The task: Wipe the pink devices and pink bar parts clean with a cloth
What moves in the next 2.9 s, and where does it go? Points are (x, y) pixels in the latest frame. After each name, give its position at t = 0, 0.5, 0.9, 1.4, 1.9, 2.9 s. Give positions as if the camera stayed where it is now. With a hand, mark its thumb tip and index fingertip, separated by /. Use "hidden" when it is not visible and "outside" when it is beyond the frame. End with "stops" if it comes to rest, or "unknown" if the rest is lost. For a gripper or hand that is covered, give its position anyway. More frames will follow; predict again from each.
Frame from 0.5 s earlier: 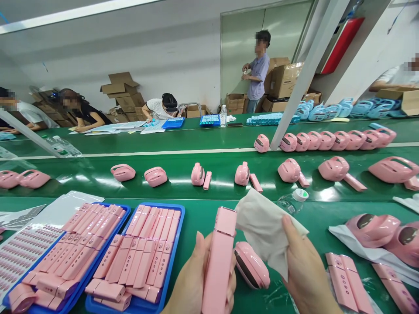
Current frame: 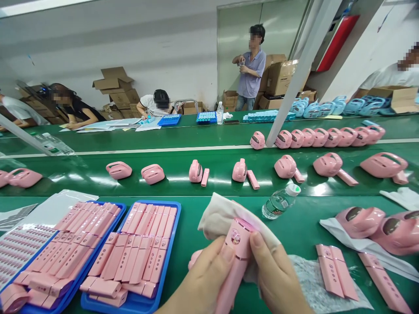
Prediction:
pink bar part with buttons: (232, 269) (235, 270) (226, 263) (201, 242) (225, 254) (227, 242)
white wiping cloth: (234, 225) (226, 228) (252, 223) (250, 264) (246, 251) (241, 229)
left hand: (236, 240)/(244, 247) (255, 285)/(253, 248) (220, 253)/(245, 268) (173, 214)/(214, 241) (247, 283)/(240, 230) (242, 259)/(232, 213)
right hand: (251, 229)/(234, 215) (249, 223)/(233, 231) (265, 218)/(244, 205) (253, 236)/(242, 249) unknown

